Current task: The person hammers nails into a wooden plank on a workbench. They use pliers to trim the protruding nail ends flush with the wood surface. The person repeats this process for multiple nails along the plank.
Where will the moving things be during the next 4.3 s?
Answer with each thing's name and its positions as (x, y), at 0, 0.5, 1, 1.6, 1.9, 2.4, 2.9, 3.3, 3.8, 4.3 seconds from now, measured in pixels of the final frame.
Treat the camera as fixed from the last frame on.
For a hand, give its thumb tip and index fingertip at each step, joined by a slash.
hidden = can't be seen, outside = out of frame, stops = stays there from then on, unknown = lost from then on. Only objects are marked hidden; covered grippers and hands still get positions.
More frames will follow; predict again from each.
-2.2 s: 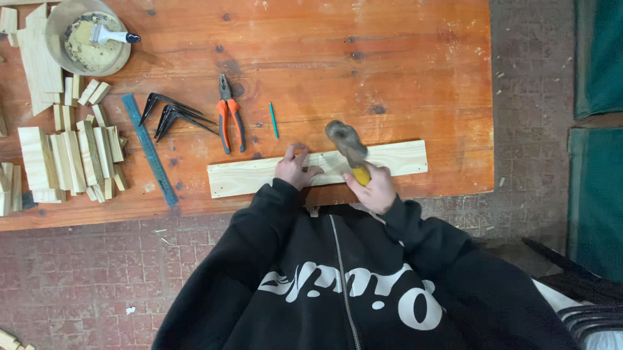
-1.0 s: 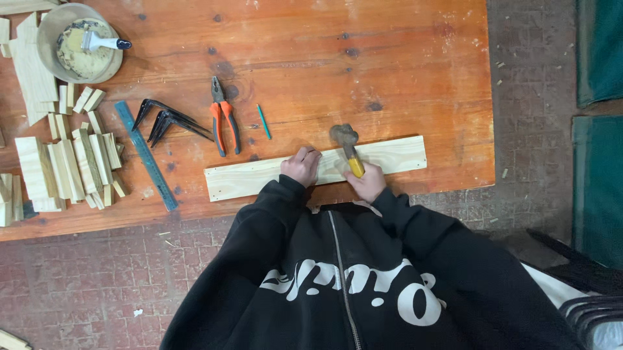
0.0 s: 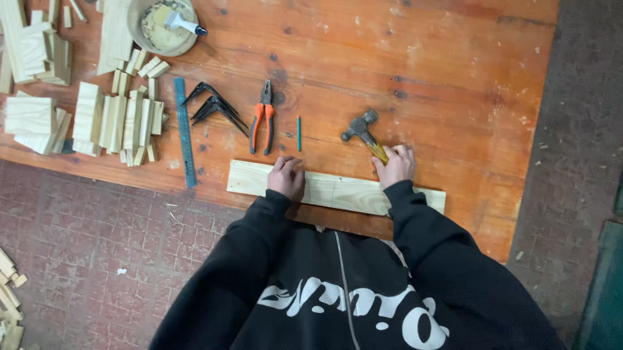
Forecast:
orange-handled pliers: (264, 111) (263, 106) (278, 111) (340, 157) (373, 187) (367, 201) (357, 198) (361, 197) (360, 200) (356, 199)
left hand: (301, 167)/(301, 162) (275, 131)/(259, 106) (284, 145)/(275, 116) (311, 180)/(318, 156) (322, 178)/(327, 176) (330, 181)/(333, 174) (330, 179)/(334, 172) (333, 178)/(334, 172) (333, 178)/(334, 172) (336, 183)/(334, 173)
right hand: (374, 159)/(384, 146) (302, 161)/(305, 151) (279, 140)/(290, 131) (324, 171)/(329, 169) (363, 207)/(380, 191) (366, 225)/(378, 205) (365, 208)/(371, 196) (364, 218)/(376, 198) (364, 223)/(374, 205) (362, 216)/(371, 205)

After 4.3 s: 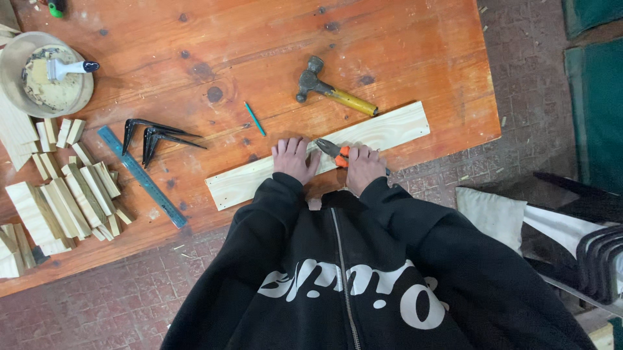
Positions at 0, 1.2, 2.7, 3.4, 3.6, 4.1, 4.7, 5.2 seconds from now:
orange-handled pliers: (342, 157) (344, 153) (337, 151) stops
left hand: (315, 151)/(308, 143) (328, 163)/(310, 142) (329, 164)/(302, 124) stops
right hand: (355, 168)/(358, 154) (358, 163)/(357, 149) (351, 167)/(348, 141) (347, 170)/(344, 140) (348, 165)/(346, 140) (341, 165)/(344, 146) stops

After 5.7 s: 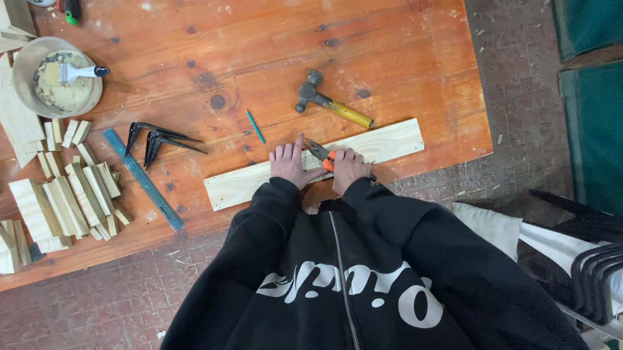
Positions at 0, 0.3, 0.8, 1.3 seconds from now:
left hand: (323, 173)/(302, 134) (324, 174)/(301, 134) (317, 162)/(305, 141) (313, 152)/(313, 150)
right hand: (338, 180)/(343, 157) (344, 171)/(344, 156) (340, 179)/(341, 167) (331, 193)/(325, 178)

